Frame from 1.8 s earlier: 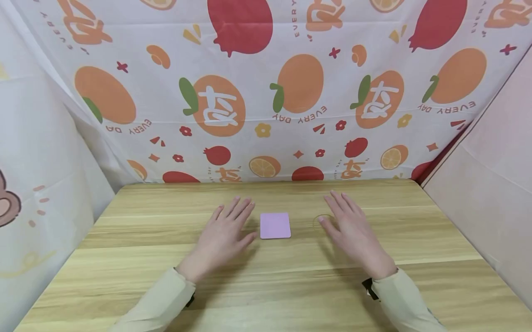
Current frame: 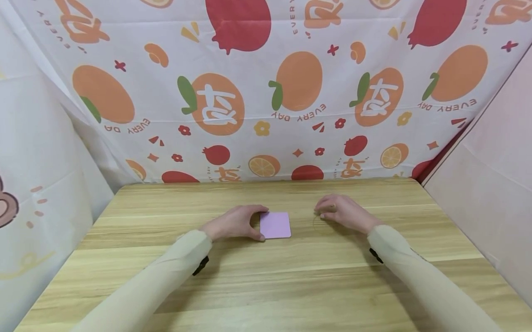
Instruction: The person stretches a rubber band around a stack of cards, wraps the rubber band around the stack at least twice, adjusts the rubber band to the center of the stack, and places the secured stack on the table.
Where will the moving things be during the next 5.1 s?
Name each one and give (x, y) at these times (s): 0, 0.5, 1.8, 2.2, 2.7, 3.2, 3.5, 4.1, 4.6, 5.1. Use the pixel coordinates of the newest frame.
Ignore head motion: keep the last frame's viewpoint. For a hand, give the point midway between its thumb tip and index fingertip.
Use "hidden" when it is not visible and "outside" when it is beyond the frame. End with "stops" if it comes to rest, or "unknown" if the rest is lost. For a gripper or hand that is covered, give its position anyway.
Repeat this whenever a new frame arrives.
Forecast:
thin tan rubber band: (322, 221) (323, 221) (323, 222) (322, 222) (320, 218) (316, 214) (307, 214) (296, 213) stops
left hand: (252, 225) (253, 226) (255, 224) (256, 224) (254, 223) (251, 219) (252, 219) (257, 219) (260, 217) (255, 217)
right hand: (304, 216) (305, 215) (308, 213) (308, 214) (304, 209) (300, 206) (291, 208) (279, 208) stops

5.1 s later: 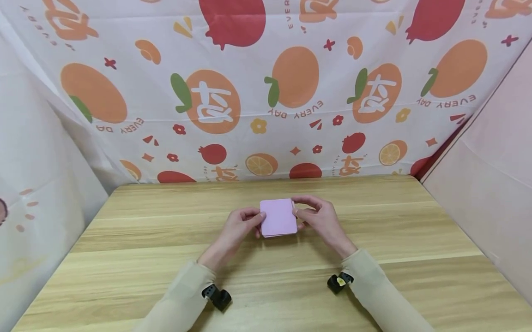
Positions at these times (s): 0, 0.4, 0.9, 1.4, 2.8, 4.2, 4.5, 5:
stack of pink cards: (278, 218) (276, 215) (277, 218) (278, 221) (266, 206) (255, 202) stops
thin tan rubber band: (295, 212) (291, 209) (291, 211) (293, 215) (279, 207) (268, 211) (270, 215) (271, 216)
left hand: (252, 217) (252, 216) (253, 219) (254, 221) (241, 209) (231, 206) stops
right hand: (279, 205) (277, 203) (274, 206) (275, 208) (266, 218) (249, 223) (260, 211) (263, 209)

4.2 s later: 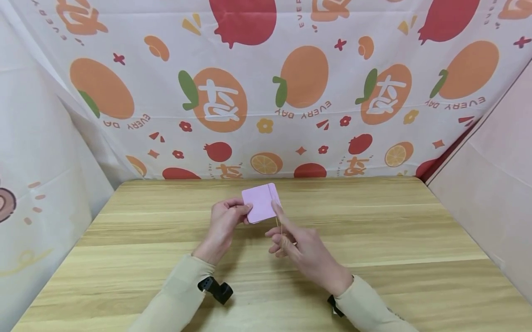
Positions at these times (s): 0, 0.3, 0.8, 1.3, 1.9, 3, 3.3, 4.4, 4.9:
stack of pink cards: (261, 203) (264, 204) (265, 204) (263, 202) (263, 199) (274, 217) (274, 219) (272, 211) (271, 211)
thin tan rubber band: (276, 212) (278, 216) (279, 217) (277, 209) (276, 208) (288, 222) (288, 224) (284, 212) (282, 210)
left hand: (237, 207) (239, 207) (239, 208) (238, 206) (237, 203) (247, 216) (248, 218) (246, 212) (245, 211)
right hand: (257, 224) (267, 212) (270, 210) (269, 213) (272, 216) (276, 215) (275, 216) (270, 221) (273, 216)

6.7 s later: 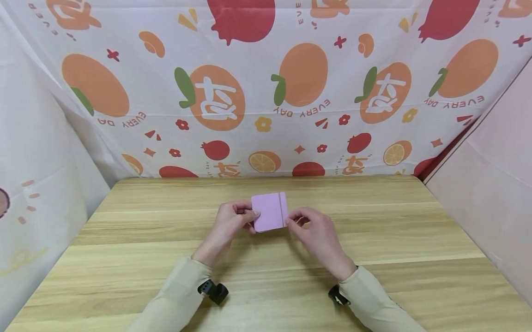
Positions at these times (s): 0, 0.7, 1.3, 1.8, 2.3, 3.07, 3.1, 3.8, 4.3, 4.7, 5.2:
stack of pink cards: (269, 211) (275, 219) (280, 224) (282, 229) (288, 233) (284, 228) (283, 227) (272, 214) stops
thin tan rubber band: (281, 209) (287, 220) (292, 225) (294, 229) (298, 234) (294, 229) (294, 228) (282, 214) stops
left hand: (245, 213) (249, 219) (254, 225) (257, 229) (262, 233) (258, 227) (257, 227) (245, 214) stops
right hand: (273, 222) (279, 211) (281, 210) (281, 212) (279, 216) (280, 211) (280, 210) (273, 226) (271, 233) (270, 234) (267, 235)

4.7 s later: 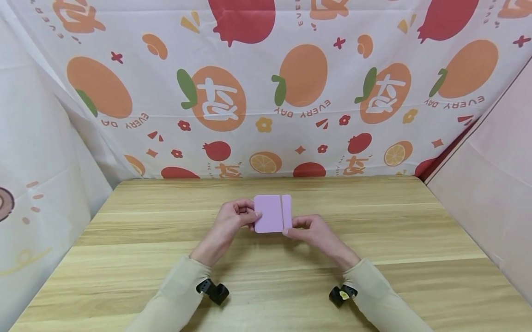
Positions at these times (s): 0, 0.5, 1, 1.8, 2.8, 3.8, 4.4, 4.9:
stack of pink cards: (273, 213) (273, 213) (275, 213) (278, 218) (285, 227) (283, 222) (275, 214) (276, 212)
thin tan rubber band: (282, 213) (283, 213) (283, 213) (286, 218) (292, 227) (289, 222) (281, 214) (281, 212)
left hand: (245, 214) (247, 214) (248, 214) (252, 218) (259, 227) (257, 221) (248, 215) (248, 214)
right hand: (270, 234) (268, 234) (266, 232) (276, 210) (281, 210) (278, 209) (272, 230) (269, 232)

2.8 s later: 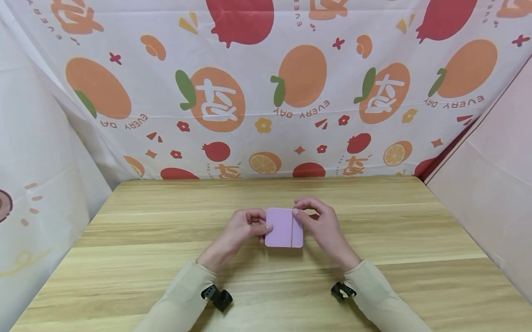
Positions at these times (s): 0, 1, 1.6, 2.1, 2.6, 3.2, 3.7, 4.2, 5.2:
stack of pink cards: (284, 228) (282, 222) (275, 214) (276, 212) (275, 214) (276, 214) (277, 217) (283, 224) (287, 234)
thin tan rubber band: (292, 228) (288, 222) (280, 214) (281, 212) (280, 213) (280, 214) (282, 217) (288, 224) (290, 235)
left hand: (258, 227) (256, 222) (248, 215) (247, 214) (248, 215) (249, 215) (251, 218) (257, 224) (262, 232)
right hand: (280, 211) (278, 210) (271, 230) (269, 232) (267, 232) (265, 232) (270, 223) (279, 208) (275, 216)

